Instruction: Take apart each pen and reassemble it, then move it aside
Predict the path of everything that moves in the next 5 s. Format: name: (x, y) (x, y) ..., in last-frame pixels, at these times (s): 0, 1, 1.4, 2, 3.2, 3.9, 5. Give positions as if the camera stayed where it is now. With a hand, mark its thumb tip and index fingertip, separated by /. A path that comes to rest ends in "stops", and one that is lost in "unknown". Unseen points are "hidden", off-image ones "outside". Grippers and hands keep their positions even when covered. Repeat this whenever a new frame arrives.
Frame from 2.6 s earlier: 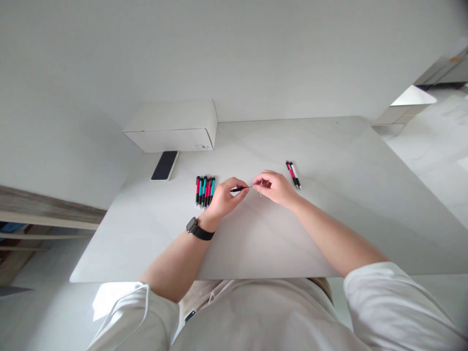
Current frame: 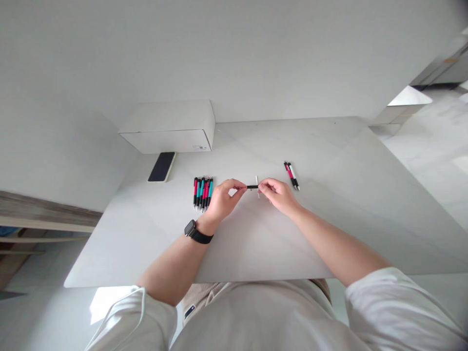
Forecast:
silver pen tip cone: (246, 187) (246, 188) (246, 188) (246, 189) (247, 189) hidden (236, 189)
left hand: (245, 189)/(245, 188) (245, 190)/(245, 190) (245, 190)/(245, 190) (245, 190)/(246, 190) (246, 190)/(246, 190) (233, 190)/(238, 190) (225, 186)/(231, 172)
right hand: (260, 186)/(259, 190) (260, 188)/(257, 187) (260, 189)/(258, 185) (260, 189)/(258, 185) (258, 193)/(257, 186) (262, 185)/(259, 183) (244, 186)/(244, 184)

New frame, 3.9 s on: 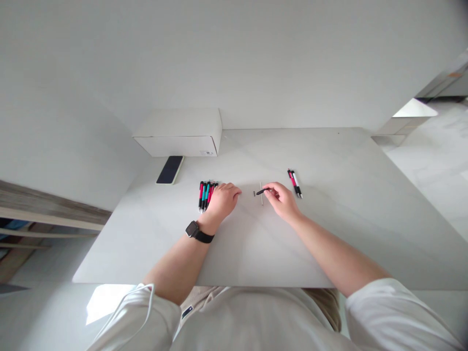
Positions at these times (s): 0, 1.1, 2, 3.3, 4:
black pen grip section: (260, 192) (248, 195) stops
left hand: (237, 195)/(242, 195) (230, 191)/(236, 177) (253, 212)/(259, 210) (238, 195)/(239, 194) (235, 189)/(237, 189)
right hand: (266, 192)/(263, 189) (248, 192)/(248, 189) (267, 222)/(264, 222) (268, 209)/(265, 210) (251, 189)/(245, 191)

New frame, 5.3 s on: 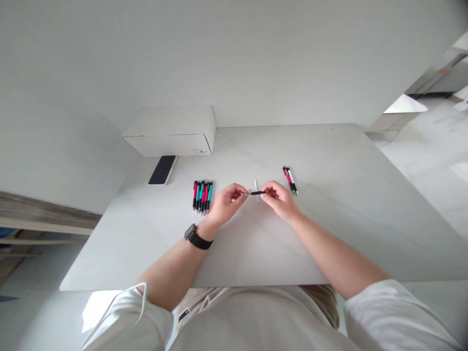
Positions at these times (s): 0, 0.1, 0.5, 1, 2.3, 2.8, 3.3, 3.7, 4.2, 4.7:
black pen grip section: (256, 193) (256, 193) (256, 193) (255, 194) (255, 193) (255, 194) (255, 194) (255, 194) (252, 197) (238, 180)
left hand: (247, 195)/(246, 193) (248, 195)/(246, 194) (250, 197)/(247, 195) (248, 196)/(246, 195) (248, 196)/(246, 195) (248, 196)/(246, 195) (248, 196)/(247, 195) (248, 196)/(246, 196) (249, 200)/(250, 197) (236, 186)/(235, 184)
right hand: (262, 196)/(263, 193) (262, 196)/(263, 193) (261, 196)/(262, 193) (261, 196)/(261, 195) (260, 198)/(259, 190) (259, 199)/(259, 194) (260, 199)/(259, 193) (260, 197)/(259, 194) (259, 200)/(256, 195) (254, 185)/(250, 184)

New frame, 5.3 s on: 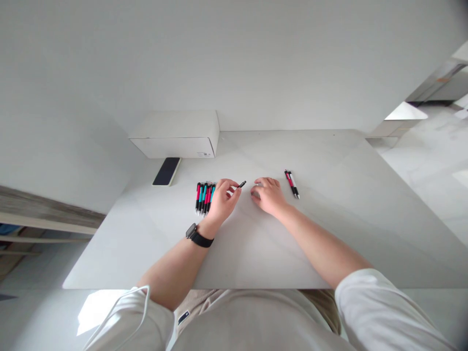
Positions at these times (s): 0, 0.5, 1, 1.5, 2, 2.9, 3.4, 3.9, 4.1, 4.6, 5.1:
black pen grip section: (242, 184) (247, 189) (253, 195) (253, 196) (253, 196) (247, 190) stops
white ink refill: (260, 193) (260, 193) (260, 193) (260, 193) (260, 193) (259, 191) (256, 196) (257, 203) stops
small metal spring: (262, 183) (272, 174) (260, 191) (260, 192) hidden hidden hidden hidden hidden hidden hidden
left hand: (240, 189)/(239, 188) (243, 193)/(244, 192) (248, 199)/(250, 197) (249, 200)/(250, 198) (249, 200)/(250, 198) (245, 195)/(244, 193) stops
right hand: (253, 197)/(252, 194) (276, 173)/(276, 171) (263, 191)/(263, 191) (264, 192)/(263, 191) (261, 193)/(261, 193) (261, 204)/(257, 203) (266, 206)/(261, 203) (268, 210)/(265, 206) (266, 210)/(264, 208) stops

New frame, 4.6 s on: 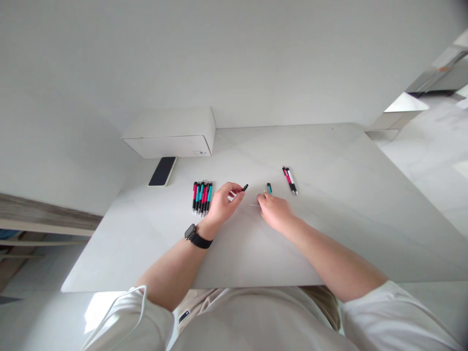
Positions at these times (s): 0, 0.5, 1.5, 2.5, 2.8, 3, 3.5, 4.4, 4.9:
black pen grip section: (244, 188) (245, 189) (246, 190) (248, 191) (246, 190) (250, 199) (249, 207) stops
teal pen barrel: (269, 189) (269, 189) (269, 189) (269, 189) (269, 189) (269, 189) (272, 187) (259, 190) (240, 186)
white ink refill: (256, 205) (255, 201) (265, 182) (260, 186) (258, 188) (261, 198) (261, 206) stops
left hand: (243, 193)/(242, 191) (243, 193)/(243, 191) (243, 194)/(243, 192) (243, 194)/(245, 192) (241, 193)/(244, 192) (244, 200)/(247, 199) (247, 205)/(248, 202) (246, 202)/(250, 186) (242, 193)/(243, 190)
right hand: (266, 207)/(261, 204) (263, 209)/(260, 205) (270, 182)/(269, 183) (267, 186)/(264, 186) (274, 179)/(270, 176) (273, 186)/(274, 179) (276, 192)/(279, 194) (263, 190)/(262, 189) (271, 187)/(267, 180)

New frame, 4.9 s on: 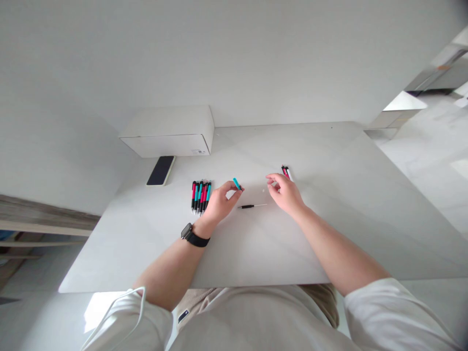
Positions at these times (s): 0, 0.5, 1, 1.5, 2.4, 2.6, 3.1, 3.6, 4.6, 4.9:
black pen grip section: (248, 207) (248, 207) (248, 207) (248, 207) (247, 207) (248, 206) (241, 191) (239, 188) (242, 195) (243, 196)
teal pen barrel: (238, 185) (248, 188) (251, 190) (252, 193) (268, 180) (270, 180) (269, 181) (268, 186) (258, 195) (258, 195)
white ink refill: (260, 205) (260, 205) (260, 205) (260, 205) (260, 205) (261, 206) (254, 187) (252, 185) hidden hidden
silver pen tip cone: (239, 208) (239, 208) (239, 208) (239, 208) (239, 208) (240, 207) (233, 192) (231, 190) hidden hidden
left hand: (241, 192)/(242, 189) (244, 196)/(245, 193) (244, 197)/(247, 194) (245, 197)/(249, 195) (248, 210)/(248, 204) (247, 208)/(248, 207) (240, 193)/(241, 191) (238, 191)/(239, 189) (245, 197)/(246, 195) (245, 197)/(247, 196)
right hand: (270, 186)/(266, 179) (265, 192)/(263, 191) (264, 186)/(262, 184) (261, 190)/(259, 189) (269, 181)/(270, 179) (271, 179)/(272, 179) (268, 182)/(269, 180) (265, 187)/(264, 185) (261, 196)/(257, 195) (261, 196)/(257, 195)

